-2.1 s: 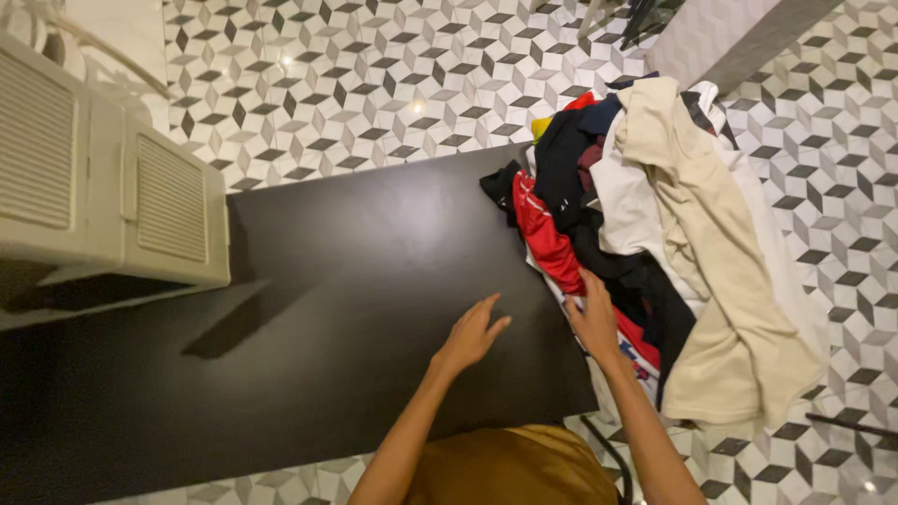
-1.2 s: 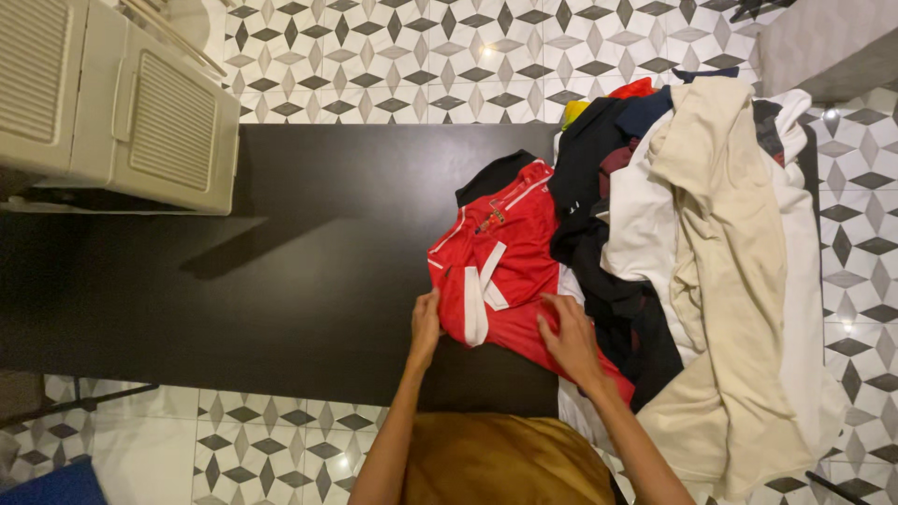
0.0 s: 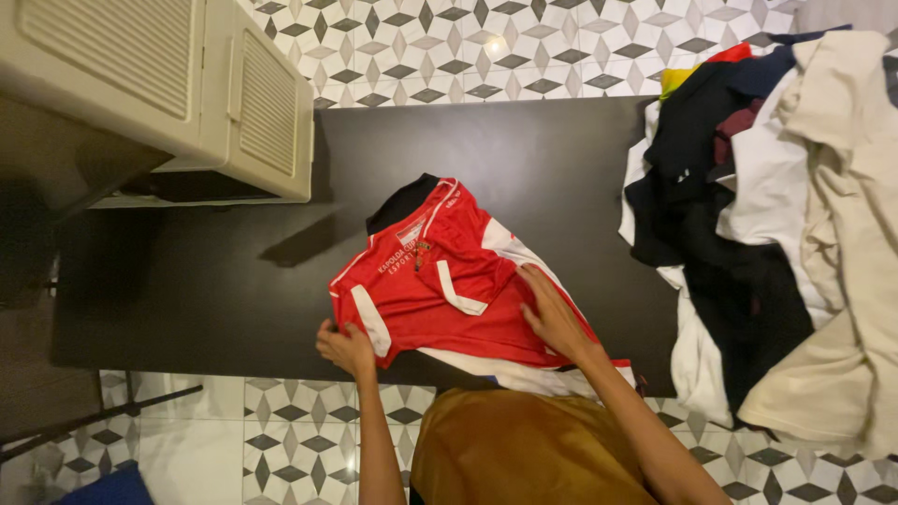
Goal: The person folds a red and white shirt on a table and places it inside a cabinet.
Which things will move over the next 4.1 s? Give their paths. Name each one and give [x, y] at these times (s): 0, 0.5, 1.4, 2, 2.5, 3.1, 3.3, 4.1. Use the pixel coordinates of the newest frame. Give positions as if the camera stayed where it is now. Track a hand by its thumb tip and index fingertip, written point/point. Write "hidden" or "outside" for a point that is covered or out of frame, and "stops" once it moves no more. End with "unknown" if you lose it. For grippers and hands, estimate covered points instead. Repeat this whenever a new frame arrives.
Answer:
red and white shirt: [470, 295] [472, 289] [492, 222] [493, 243] [487, 248] [497, 249] [487, 246] [500, 242]
left hand: [347, 320]/[327, 318] [455, 266]/[440, 264] [415, 221]/[408, 211] [420, 259]/[410, 250] [421, 253]/[416, 237] [392, 232]/[390, 229] stops
right hand: [524, 307]/[522, 268] [581, 329]/[593, 318] [593, 218]/[600, 198] [562, 254]/[570, 248] [549, 226]/[548, 210] [436, 179]/[422, 170] [439, 191]/[422, 190] [468, 183]/[459, 184]

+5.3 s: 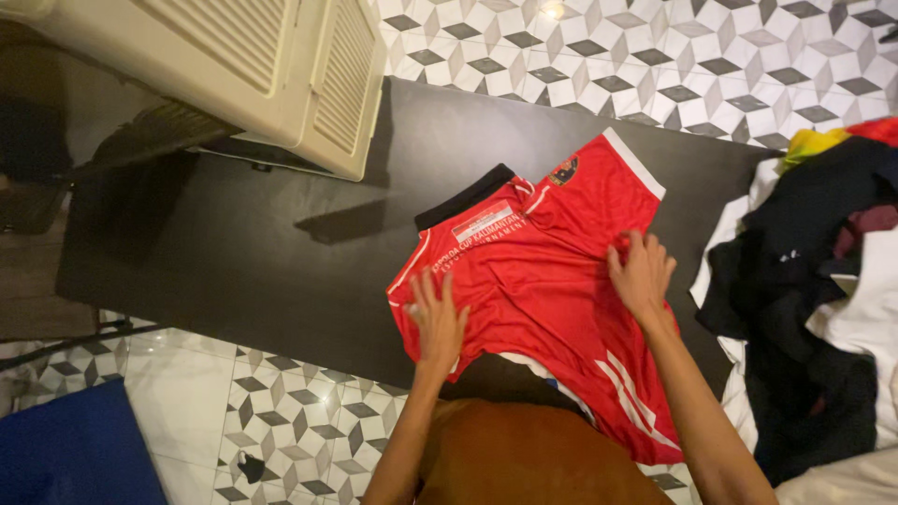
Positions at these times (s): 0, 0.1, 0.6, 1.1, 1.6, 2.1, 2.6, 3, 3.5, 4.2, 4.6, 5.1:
red and white shirt: [544, 292] [545, 294] [546, 294] [569, 268] [573, 273] [569, 281] [561, 305] [630, 362] [897, 374] [571, 306] [566, 323] [584, 353]
left hand: [467, 309]/[448, 272] [461, 323]/[437, 281] [477, 312]/[443, 286] [476, 248]/[457, 207] [528, 313]/[494, 279] [535, 351]/[512, 333] [483, 378]/[474, 357] [479, 300]/[467, 234] [433, 196]/[336, 40] [421, 401]/[418, 390] [413, 437]/[415, 429] [423, 419]/[420, 392]
right hand: [611, 249]/[624, 237] [621, 267]/[635, 245] [600, 258]/[598, 230] [648, 230]/[668, 196] [652, 326]/[670, 295] [643, 363]/[658, 366] [672, 472]/[655, 447] [847, 428]/[859, 354] outside [662, 451]/[656, 451] [649, 490]/outside [719, 501]/[724, 468]

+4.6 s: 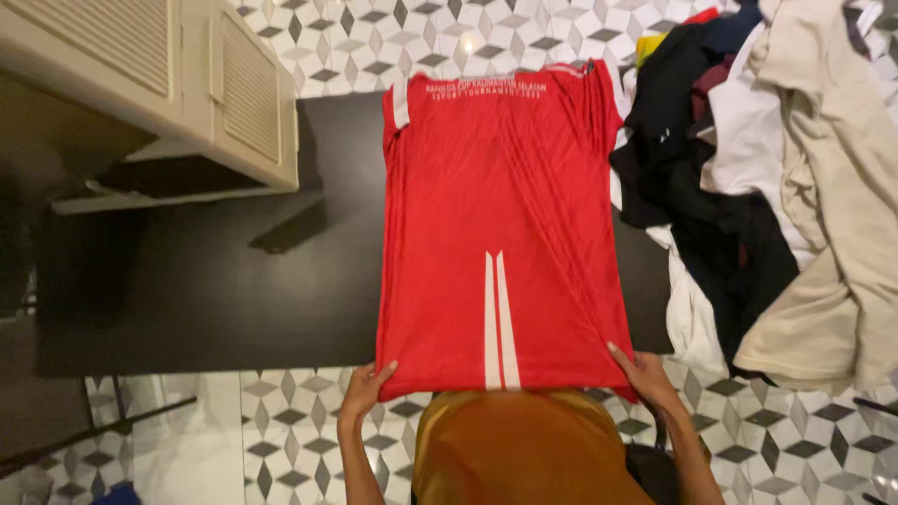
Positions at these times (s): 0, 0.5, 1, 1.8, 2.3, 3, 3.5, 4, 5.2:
red and white shirt: [498, 227] [503, 225] [502, 169] [493, 178] [491, 218] [493, 227] [491, 237] [495, 224] [483, 202]
left hand: [394, 365]/[398, 364] [385, 322]/[381, 306] [391, 245]/[376, 237] [355, 275]/[354, 275] [366, 326]/[357, 321] [376, 332]/[372, 332] [372, 353]/[361, 348] [396, 207]/[367, 192] [353, 165]/[321, 151]
right hand: [612, 348]/[612, 371] [653, 314]/[653, 291] [613, 238]/[628, 223] [636, 283]/[639, 280] [619, 329]/[622, 323] [616, 330]/[622, 327] [621, 345]/[628, 344] [608, 224]/[612, 219] [622, 139]/[630, 131]

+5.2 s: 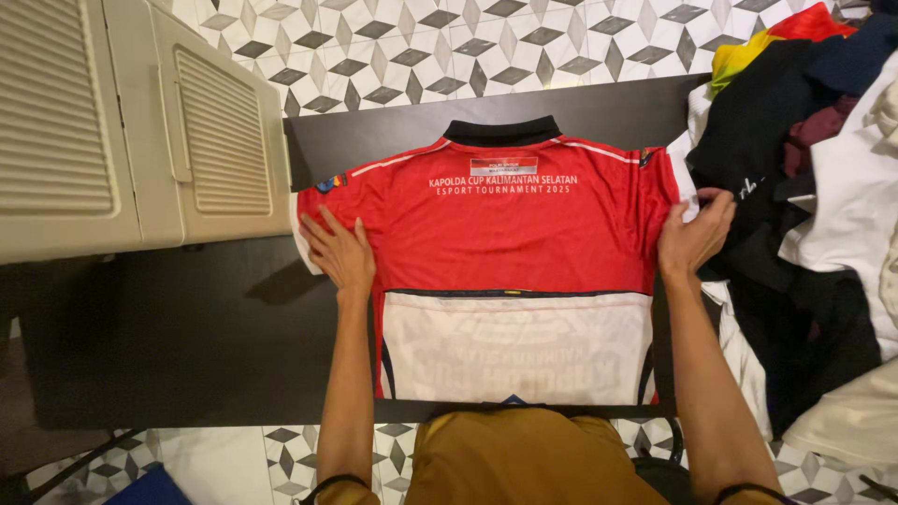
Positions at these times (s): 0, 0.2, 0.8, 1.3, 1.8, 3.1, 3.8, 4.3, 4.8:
red and white shirt: [512, 264] [512, 262] [499, 256] [492, 248] [498, 264] [491, 286] [457, 269] [463, 267] [462, 257]
left hand: [360, 219]/[322, 203] [390, 215]/[364, 187] [385, 203]/[355, 179] [368, 232]/[342, 217] [380, 388]/[363, 387] [421, 373]/[388, 355] [383, 362]/[349, 337] [341, 354]/[326, 345] [344, 375]/[325, 365]
right hand: [688, 204]/[699, 196] [642, 191]/[642, 173] [606, 176]/[621, 146] [618, 220]/[628, 201] [631, 387]/[646, 379] [589, 377]/[601, 343] [566, 343]/[575, 317] [333, 238]/[334, 228] [269, 205]/[263, 182]

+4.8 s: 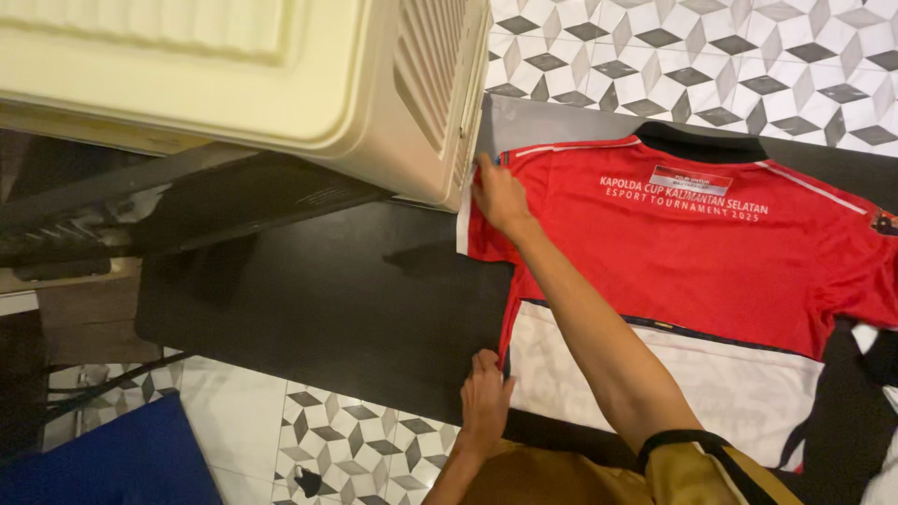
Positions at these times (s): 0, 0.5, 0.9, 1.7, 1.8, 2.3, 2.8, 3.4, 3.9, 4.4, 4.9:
red and white shirt: [671, 292] [674, 292] [711, 290] [689, 274] [689, 277] [698, 288] [692, 291] [692, 291] [692, 291] [692, 291] [714, 296]
left hand: [513, 377]/[496, 361] [529, 387]/[521, 377] [644, 407]/[653, 391] [682, 360]/[667, 328] [662, 297]/[652, 271] [636, 137]/[626, 128] [669, 165]/[654, 135] [624, 415]/[620, 369] [605, 433]/[599, 388] [717, 362]/[717, 340] [747, 260]/[753, 248]
right hand: [476, 185]/[479, 161] [558, 146]/[562, 163] [750, 187]/[771, 160] [747, 195]/[776, 171] [752, 200]/[784, 172] [785, 212]/[801, 166] [794, 207]/[812, 175] [654, 334]/[657, 291] [609, 354]/[606, 315] [797, 256]/[806, 244] [804, 209]/[810, 213]

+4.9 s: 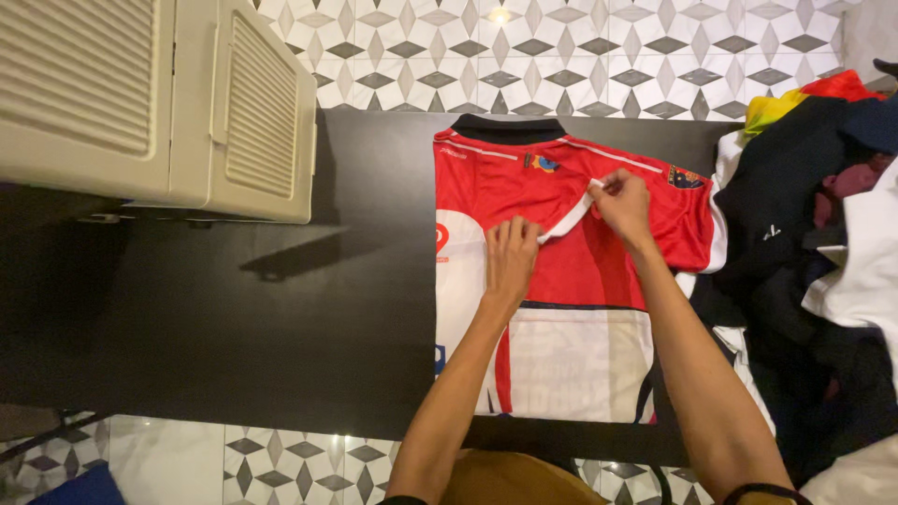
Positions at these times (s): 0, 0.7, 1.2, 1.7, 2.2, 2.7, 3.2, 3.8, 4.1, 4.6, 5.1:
red and white shirt: [550, 274] [543, 268] [538, 266] [538, 266] [529, 258] [506, 258] [509, 270] [509, 270] [509, 270] [509, 270] [496, 275]
left hand: [536, 239]/[537, 228] [474, 251]/[438, 236] [520, 273]/[497, 232] [443, 318]/[426, 296] [429, 384]/[419, 389] [395, 381]/[386, 386] [467, 382]/[467, 363] [554, 328]/[552, 303] [566, 220]/[563, 194] [590, 227]/[590, 195] [625, 415]/[615, 388]
right hand: [593, 185]/[601, 187] [504, 158]/[506, 150] [502, 196]/[501, 156] [446, 156]/[442, 134] [425, 137]/[424, 127] [407, 124]/[407, 116] [478, 197]/[479, 181] [642, 231]/[652, 207] [659, 219]/[669, 197] [677, 218]/[689, 189] [680, 216]/[694, 212]

